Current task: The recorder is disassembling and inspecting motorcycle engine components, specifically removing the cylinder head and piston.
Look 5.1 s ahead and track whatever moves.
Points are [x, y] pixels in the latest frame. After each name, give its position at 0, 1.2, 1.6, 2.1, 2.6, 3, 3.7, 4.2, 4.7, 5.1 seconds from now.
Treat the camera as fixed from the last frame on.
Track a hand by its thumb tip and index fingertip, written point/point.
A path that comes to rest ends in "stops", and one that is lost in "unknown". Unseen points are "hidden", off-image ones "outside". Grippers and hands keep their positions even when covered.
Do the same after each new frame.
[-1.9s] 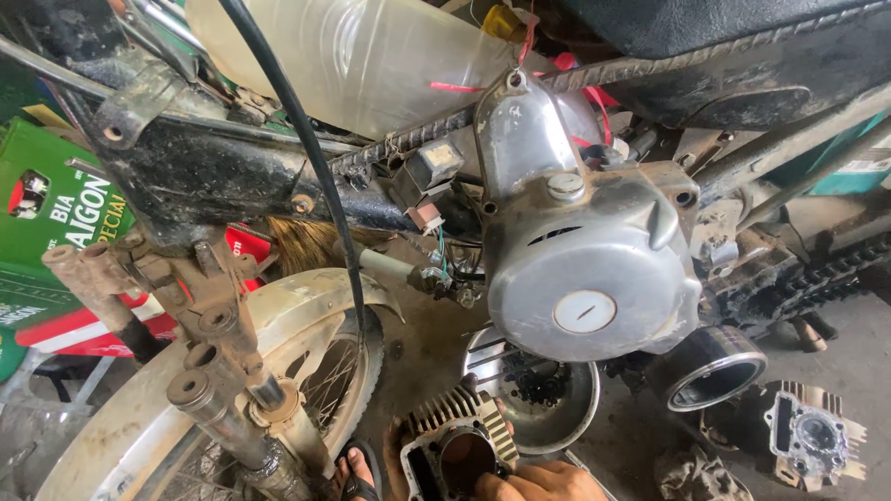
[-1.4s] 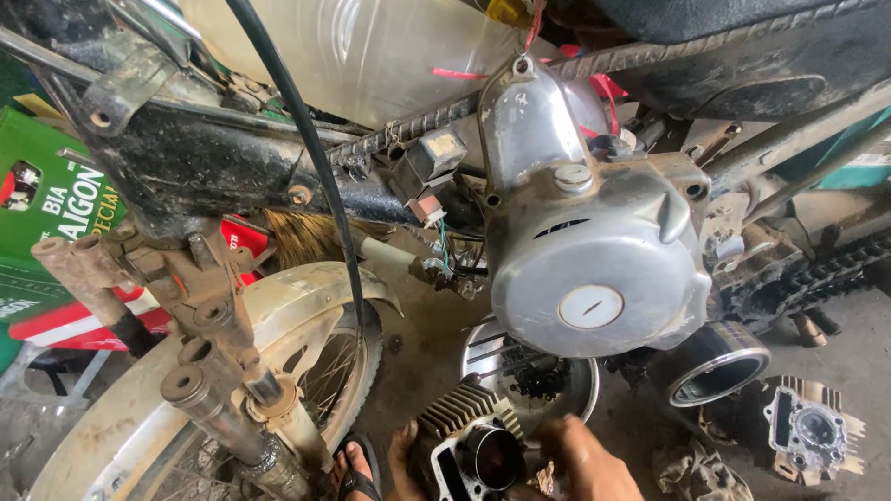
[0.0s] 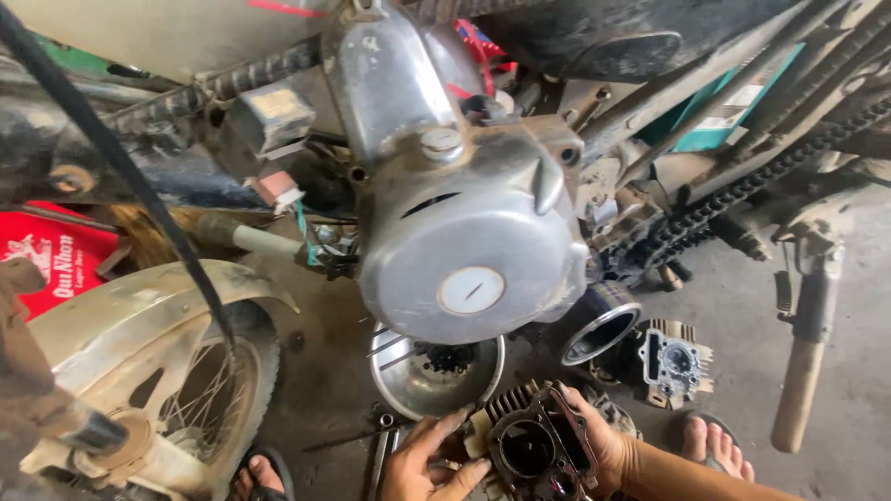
dark finned cylinder block: [536, 445] [534, 420] [540, 429] [559, 451] [573, 480] [570, 484] [566, 479] [571, 482] [582, 461] [554, 386]
left hand: [478, 460]/[466, 405] [540, 462]/[525, 446] [504, 420]/[502, 419] [439, 448]/[459, 414] [556, 469]/[572, 447] [549, 479]/[549, 466] [541, 475]/[538, 463] [540, 477]/[547, 458] [509, 444]/[522, 428] [436, 414]/[438, 400]
right hand: [561, 382]/[516, 429] [564, 403]/[531, 420] [565, 405]/[523, 429] [583, 403]/[538, 438] [567, 438]/[550, 476] [561, 446]/[549, 474] [557, 442]/[545, 479] [563, 447]/[550, 482] [590, 437]/[584, 424] [565, 388]/[593, 357]

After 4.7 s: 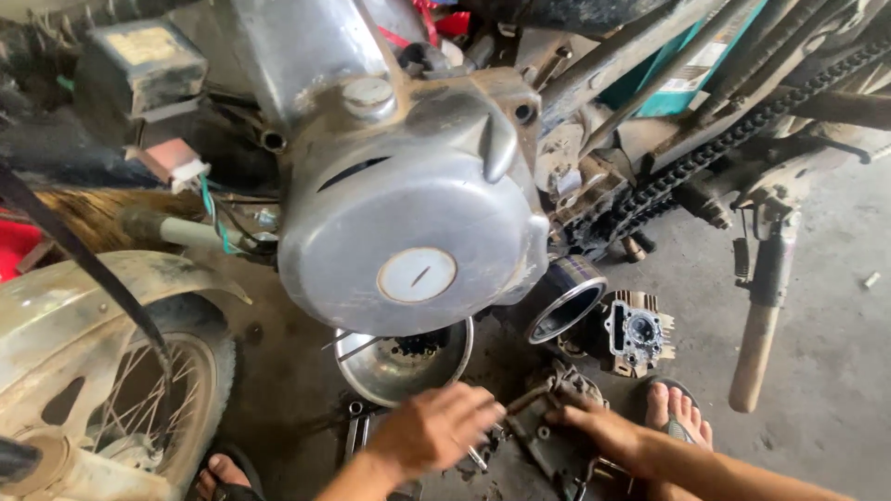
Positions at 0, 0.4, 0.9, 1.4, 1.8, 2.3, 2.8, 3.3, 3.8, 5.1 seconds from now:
dark finned cylinder block: [557, 438] [528, 365] [512, 367] [521, 355] stops
pliers with green and yellow handles: hidden [587, 467] [587, 467] [587, 467] [587, 467] [562, 457] [534, 445] [501, 431] [517, 372] [482, 364]
left hand: [480, 427]/[494, 411] [408, 398]/[410, 384] [414, 395]/[414, 383] [519, 488]/[516, 471] [535, 483]/[531, 462] unknown
right hand: [566, 413]/[560, 400] [540, 366]/[569, 333] [516, 352]/[521, 340] [561, 379]/[570, 332] [593, 416]/[581, 404] [573, 473]/[567, 454] [625, 432]/[641, 401] [533, 468]/[549, 477] [527, 415]/[527, 385] [485, 390]/[494, 384]

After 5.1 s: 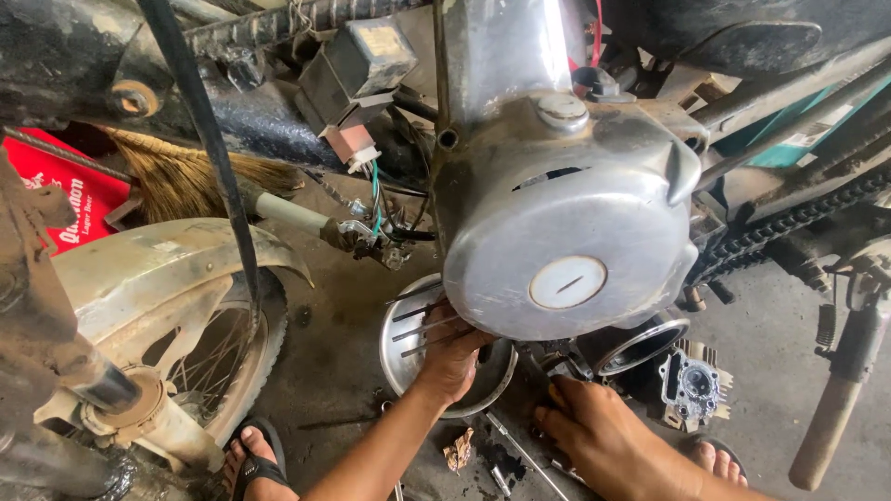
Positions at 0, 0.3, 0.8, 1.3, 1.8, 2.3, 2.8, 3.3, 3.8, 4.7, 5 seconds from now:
pliers with green and yellow handles: [543, 387] [545, 371] [555, 361] [542, 350] [531, 344] [551, 374] [511, 421] [533, 406] [535, 393] [515, 410] [529, 392]
small metal piston: hidden [481, 315] [493, 290] [494, 281] [490, 282] [492, 292] hidden hidden hidden hidden hidden
left hand: [496, 338]/[480, 290] [500, 333]/[483, 285] [506, 322]/[483, 278] [501, 317]/[471, 273] [497, 323]/[477, 274] [494, 337]/[481, 278] [473, 325]/[464, 314] [453, 327]/[457, 320] [458, 325]/[460, 316] [456, 323]/[455, 312] [458, 322]/[460, 320]
right hand: [542, 413]/[548, 408] [540, 393]/[545, 393] [537, 350]/[544, 381] [529, 344]/[535, 374] [523, 356]/[525, 363] [564, 426]/[576, 418] [538, 474]/[537, 441] [547, 447]/[517, 432] [544, 398]/[524, 410] [535, 396]/[521, 428] [518, 414]/[523, 391]

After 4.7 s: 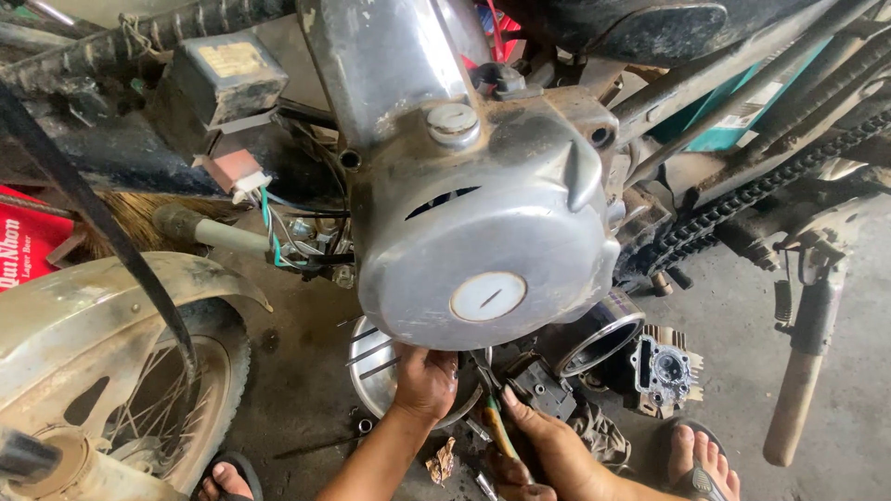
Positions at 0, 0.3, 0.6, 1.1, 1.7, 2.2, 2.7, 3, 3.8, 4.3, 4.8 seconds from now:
pliers with green and yellow handles: [493, 413] [503, 393] [498, 390] [497, 397] [505, 402] [486, 403] [484, 408] [483, 403] [469, 401] [458, 409] [479, 406]
left hand: [429, 329]/[427, 318] [432, 328]/[433, 325] [432, 329]/[432, 326] [452, 339]/[450, 333] [446, 327]/[448, 315] [453, 334]/[452, 320] [454, 336]/[446, 311] [454, 336]/[447, 311] [442, 326]/[436, 313] [447, 322]/[440, 307] [447, 323]/[438, 305]
right hand: [509, 398]/[497, 432] [491, 419]/[498, 394] [487, 438]/[499, 396] [515, 410]/[519, 424] [518, 418]/[533, 423] [515, 408]/[529, 414] [509, 421]/[524, 406] [504, 410]/[515, 403] [517, 396]/[514, 427] [522, 393]/[508, 418] [514, 395]/[510, 413]

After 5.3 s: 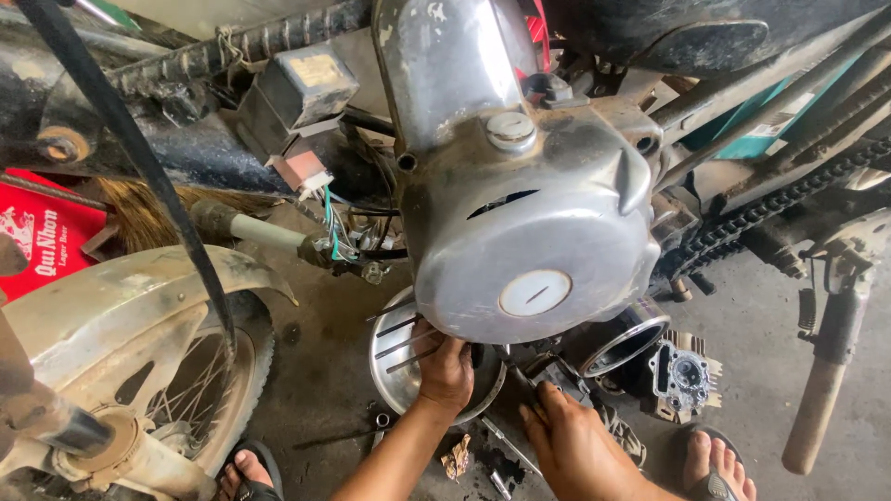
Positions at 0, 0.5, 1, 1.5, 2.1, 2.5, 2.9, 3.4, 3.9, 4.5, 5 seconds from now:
pliers with green and yellow handles: [529, 392] [525, 390] [512, 420] [510, 417] [511, 458] [512, 486] [512, 486] [512, 486] [512, 486] [512, 486] hidden
crumpled greasy rag: [625, 438] [625, 438] [625, 438] [625, 438] [625, 438] [625, 438] [604, 415] [602, 425] [604, 432] hidden hidden
left hand: [463, 326]/[452, 308] [460, 323]/[454, 310] [459, 329]/[446, 308] [457, 334]/[453, 299] [482, 385]/[473, 349] [462, 362]/[457, 342] [455, 359]/[447, 340] [400, 438]/[399, 440] [406, 412]/[402, 413] [389, 256]/[398, 249] [435, 264]/[436, 257]
right hand: [526, 414]/[537, 399] [544, 444]/[553, 421] [511, 425]/[515, 435] [522, 431]/[517, 430] [563, 477]/[568, 466] [624, 460]/[653, 431] [619, 444]/[596, 419] [584, 464]/[585, 433] [558, 500]/[558, 496] [514, 411]/[508, 402] [515, 379]/[504, 368]

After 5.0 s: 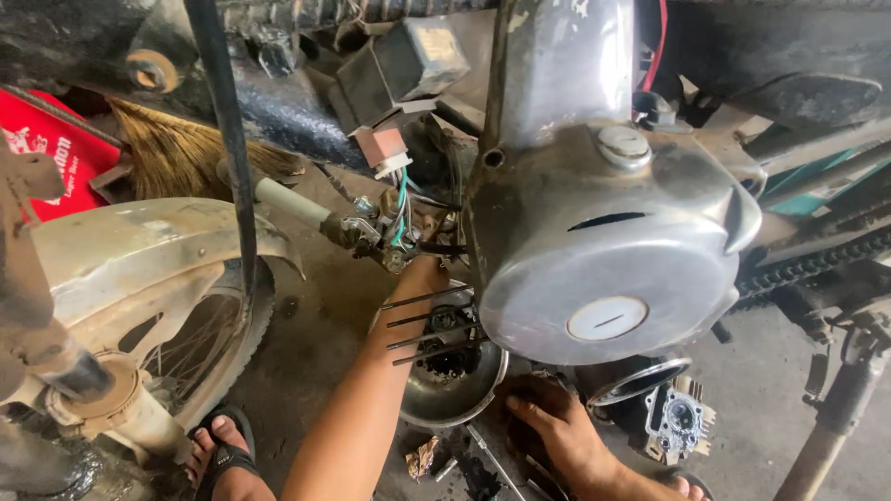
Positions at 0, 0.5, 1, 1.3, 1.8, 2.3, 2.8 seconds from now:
left hand: [443, 268]/[445, 262] [451, 247]/[458, 247] [433, 266]/[435, 253] [434, 257]/[441, 268] [453, 255]/[467, 262] [455, 260]/[465, 265] [451, 251]/[463, 258]
right hand: [515, 403]/[504, 389] [521, 421]/[517, 402] [522, 429]/[521, 412] [522, 431]/[519, 417] [520, 433]/[519, 419] [520, 437]/[515, 428] [520, 438]/[516, 429]

